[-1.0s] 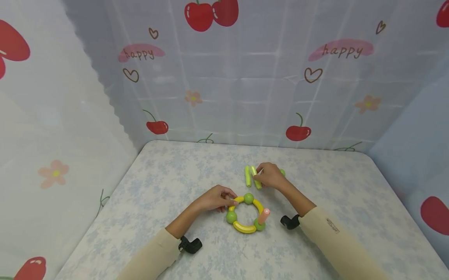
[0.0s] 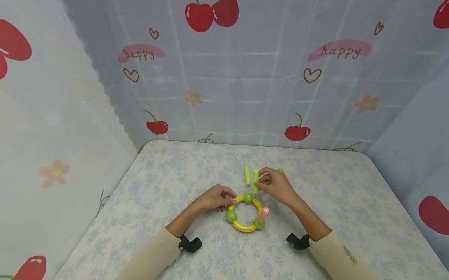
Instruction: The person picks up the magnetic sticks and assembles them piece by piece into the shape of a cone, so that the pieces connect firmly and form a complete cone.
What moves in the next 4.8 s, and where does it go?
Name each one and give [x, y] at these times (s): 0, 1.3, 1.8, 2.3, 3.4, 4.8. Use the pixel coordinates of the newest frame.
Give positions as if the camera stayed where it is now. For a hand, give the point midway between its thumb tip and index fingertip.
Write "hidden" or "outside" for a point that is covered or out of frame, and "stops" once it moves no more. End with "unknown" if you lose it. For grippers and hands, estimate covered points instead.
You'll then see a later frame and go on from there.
light green magnetic stick: [256, 181] [249, 187] [250, 186] [255, 188] [269, 205] [266, 211]
pink magnetic stick: [263, 215] [263, 215] [263, 216] [259, 220] [238, 216] [232, 207]
right hand: [258, 181] [252, 189] [253, 197] [257, 199] [270, 213] [262, 184]

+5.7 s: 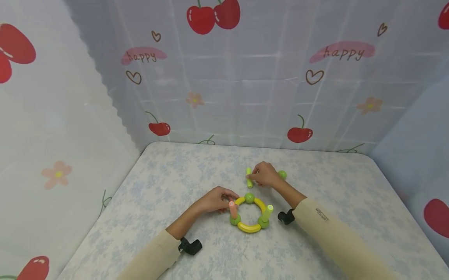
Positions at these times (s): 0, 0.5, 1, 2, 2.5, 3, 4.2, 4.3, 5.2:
light green magnetic stick: [249, 177] [250, 178] [251, 180] [253, 182] [251, 187] stops
green magnetic ball: [282, 175] [282, 175] [282, 175] [282, 175] [282, 175] [281, 173] [275, 180] [274, 179] [258, 171]
right hand: [251, 178] [253, 181] [253, 181] [255, 185] [251, 188] [270, 174] [276, 179] [275, 179] [260, 172]

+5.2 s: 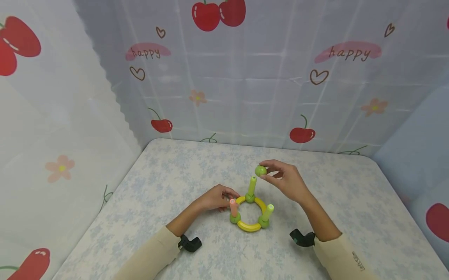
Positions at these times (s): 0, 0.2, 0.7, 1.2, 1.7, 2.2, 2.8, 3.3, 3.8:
light green magnetic stick: [268, 212] [268, 212] [268, 212] [268, 212] [268, 212] [268, 212] [268, 212] [260, 210] [256, 208]
light green magnetic stick: [252, 186] [252, 186] [252, 186] [252, 186] [251, 191] [249, 195] hidden hidden hidden
green magnetic ball: [260, 170] [258, 171] [255, 174] [254, 174] [251, 182] [246, 189] stops
right hand: [262, 171] [260, 173] [258, 174] [257, 174] [254, 182] [251, 188] [265, 192] [261, 209] [257, 210]

